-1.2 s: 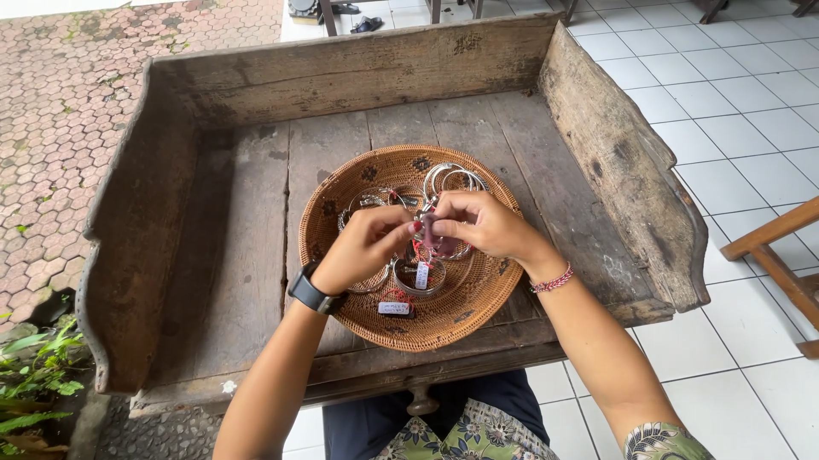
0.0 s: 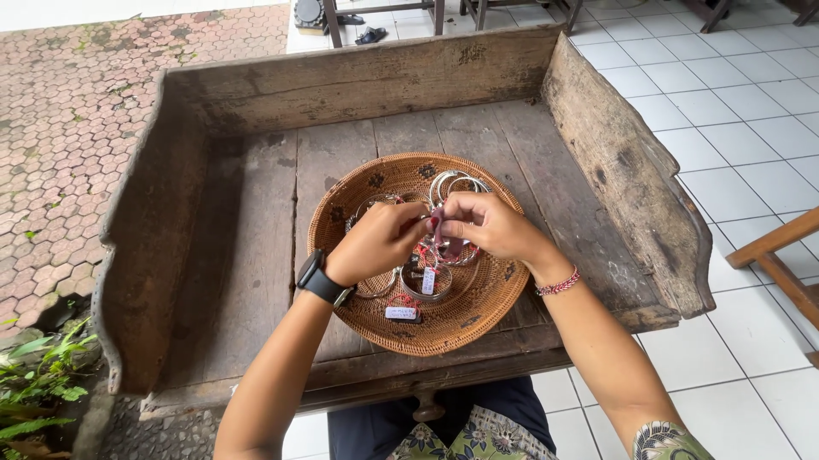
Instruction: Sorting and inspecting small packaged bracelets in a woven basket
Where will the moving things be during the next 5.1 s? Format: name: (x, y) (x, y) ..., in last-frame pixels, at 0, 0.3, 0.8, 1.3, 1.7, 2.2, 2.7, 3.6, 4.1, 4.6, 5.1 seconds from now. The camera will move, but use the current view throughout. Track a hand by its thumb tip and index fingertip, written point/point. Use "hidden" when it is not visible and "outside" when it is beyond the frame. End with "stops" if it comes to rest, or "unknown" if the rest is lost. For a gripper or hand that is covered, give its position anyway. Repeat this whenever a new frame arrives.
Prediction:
small translucent purple pouch: (438, 229) (450, 203) (445, 205) (444, 207) (445, 211) (439, 212) (441, 207) (438, 213) (438, 211) stops
left hand: (428, 224)/(426, 235) (439, 177)/(435, 197) (430, 190)/(421, 212) (430, 192)/(421, 215) (430, 194)/(423, 212) (427, 194)/(421, 215) (426, 190)/(419, 211) (425, 193)/(417, 214) (427, 194)/(418, 216) (425, 193)/(418, 214) (421, 190)/(414, 215)
right hand: (436, 227)/(437, 231) (444, 191)/(442, 192) (439, 200)/(438, 203) (437, 208)/(444, 213) (439, 210)/(452, 216) (432, 220)/(444, 219) (431, 215)/(437, 220) (427, 214)/(428, 220) (428, 216)/(435, 223) (424, 214)/(432, 220) (429, 211)/(431, 216)

